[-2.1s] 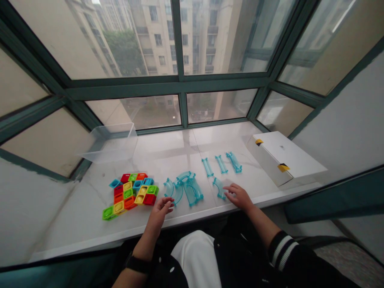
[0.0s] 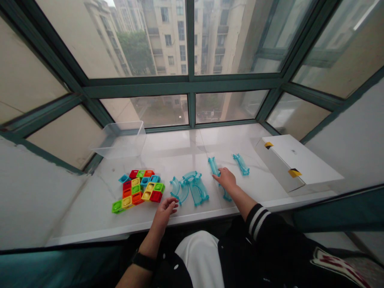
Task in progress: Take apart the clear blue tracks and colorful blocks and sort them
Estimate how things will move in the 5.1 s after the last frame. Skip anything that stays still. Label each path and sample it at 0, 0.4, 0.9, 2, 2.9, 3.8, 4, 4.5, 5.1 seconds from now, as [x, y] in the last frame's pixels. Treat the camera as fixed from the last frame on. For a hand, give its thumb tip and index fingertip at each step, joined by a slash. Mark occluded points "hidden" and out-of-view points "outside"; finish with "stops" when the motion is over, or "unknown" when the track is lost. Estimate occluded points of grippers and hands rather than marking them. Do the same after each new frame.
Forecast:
clear blue curved track: [225, 193] [225, 193] [225, 193] [225, 190] [237, 179] [228, 165] stops
left hand: [176, 202]/[175, 200] [175, 202]/[175, 200] [175, 202]/[175, 201] [174, 203]/[173, 202] [172, 201]/[170, 201] [171, 202]/[169, 201] [171, 202]/[169, 200] [177, 200]/[174, 197] [191, 207]/[194, 201]
right hand: [214, 175]/[219, 171] [214, 175]/[218, 171] [213, 176]/[219, 168] [224, 179]/[224, 174] [239, 190]/[238, 189] [229, 174]/[228, 173] [230, 174]/[228, 172] [219, 194]/[216, 191] [206, 202]/[203, 198]

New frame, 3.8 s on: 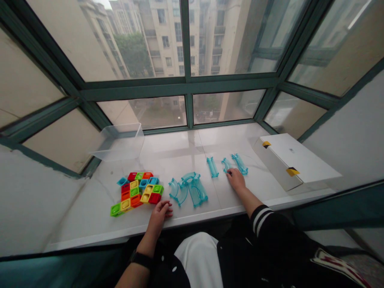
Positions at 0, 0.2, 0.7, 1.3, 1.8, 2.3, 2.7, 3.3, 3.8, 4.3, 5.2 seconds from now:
clear blue curved track: hidden hidden [199, 191] [198, 192] [197, 194] [198, 192] [194, 187] [196, 188] [227, 167] stops
left hand: [170, 204]/[169, 202] [170, 203]/[168, 202] [175, 202]/[173, 199] [190, 208]/[193, 202] [189, 211]/[194, 206] [188, 200]/[189, 195] [195, 197]/[194, 195] [197, 197]/[197, 196] [184, 197]/[184, 196] [177, 201]/[178, 199] [176, 203]/[177, 200]
right hand: [228, 174]/[227, 173] [229, 174]/[227, 172] [218, 194]/[215, 191] [206, 203]/[202, 199] [207, 201]/[205, 198] [212, 193]/[210, 195] [201, 198]/[199, 194] [201, 201]/[199, 198] [231, 177]/[230, 176] [230, 171]/[229, 171] [230, 173]/[228, 168]

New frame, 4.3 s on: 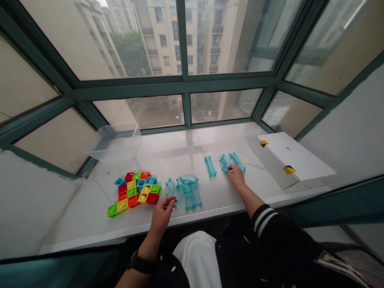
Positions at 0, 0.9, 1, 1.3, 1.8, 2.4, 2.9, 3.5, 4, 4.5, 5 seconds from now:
clear blue curved track: [170, 186] [170, 186] [170, 186] [170, 186] [170, 186] [170, 188] [168, 189] [171, 183] [189, 183] [187, 185] [206, 173]
left hand: [175, 200]/[175, 199] [174, 202]/[175, 200] [174, 202]/[175, 200] [174, 203]/[175, 199] [173, 204]/[173, 200] [172, 197]/[168, 189] [174, 197]/[169, 195] [172, 195]/[168, 189] [189, 199]/[186, 190] [190, 197]/[192, 195] [191, 198]/[191, 192]
right hand: [228, 170]/[227, 170] [228, 172]/[225, 167] [228, 172]/[226, 167] [228, 172]/[226, 167] [227, 177]/[227, 171] [212, 197]/[209, 193] [212, 196]/[209, 195] [212, 196]/[209, 195] [196, 201]/[187, 194] [196, 202]/[193, 194] [216, 186]/[213, 185]

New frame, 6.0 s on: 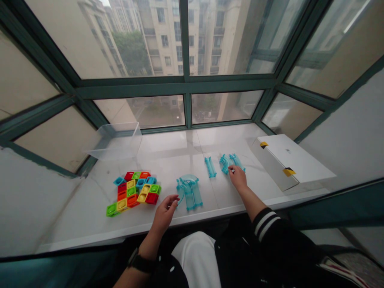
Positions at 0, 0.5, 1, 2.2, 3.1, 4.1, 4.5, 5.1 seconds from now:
clear blue curved track: [181, 193] [181, 193] [181, 193] [179, 195] [168, 199] [191, 183] [198, 181] [227, 161]
left hand: [177, 201]/[178, 197] [178, 201]/[179, 198] [178, 201]/[179, 198] [175, 207]/[177, 197] [163, 207]/[165, 200] [189, 194]/[189, 194] [200, 194]/[198, 191] [170, 198]/[170, 203]
right hand: [230, 170]/[228, 169] [229, 171]/[228, 167] [229, 172]/[227, 168] [192, 211]/[186, 195] [192, 203]/[187, 194] [194, 201]/[192, 195] [205, 196]/[203, 194] [233, 169]/[231, 168]

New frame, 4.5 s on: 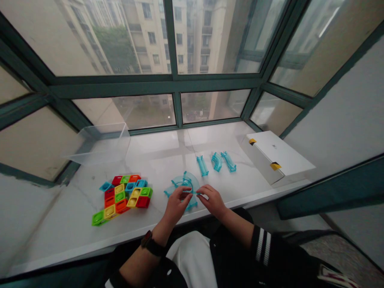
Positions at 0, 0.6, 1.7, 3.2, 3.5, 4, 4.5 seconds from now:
clear blue curved track: [189, 181] [218, 160] stops
left hand: [192, 194]/[191, 191] [163, 201]/[163, 206] [164, 202]/[164, 203] [165, 202]/[164, 204] [165, 202]/[165, 202] [180, 199]/[177, 191] [169, 198]/[169, 193]
right hand: [198, 195]/[195, 194] [224, 166]/[223, 166] [221, 167]/[219, 166] [213, 181]/[210, 179] [193, 198]/[189, 189] [188, 196]/[187, 181] [188, 197]/[187, 183]

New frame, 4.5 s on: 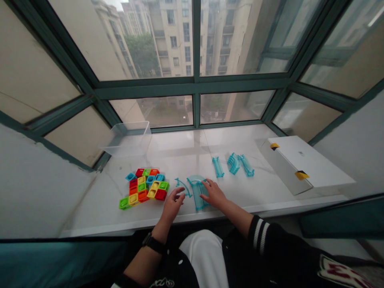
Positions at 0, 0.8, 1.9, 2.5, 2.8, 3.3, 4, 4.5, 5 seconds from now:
clear blue curved track: [184, 186] [181, 186] [192, 183] [212, 174] [235, 163] [234, 160] stops
left hand: [185, 194]/[184, 189] [185, 195]/[182, 188] [193, 197]/[194, 189] [189, 197]/[189, 190] [182, 198]/[182, 195] [182, 200]/[183, 196] stops
right hand: [202, 196]/[201, 182] [201, 195]/[197, 188] [198, 199]/[195, 197] [219, 188]/[217, 187] [243, 174]/[240, 173] [242, 166]/[239, 164] [240, 167]/[237, 165] [239, 168]/[236, 166] [239, 168]/[237, 162]

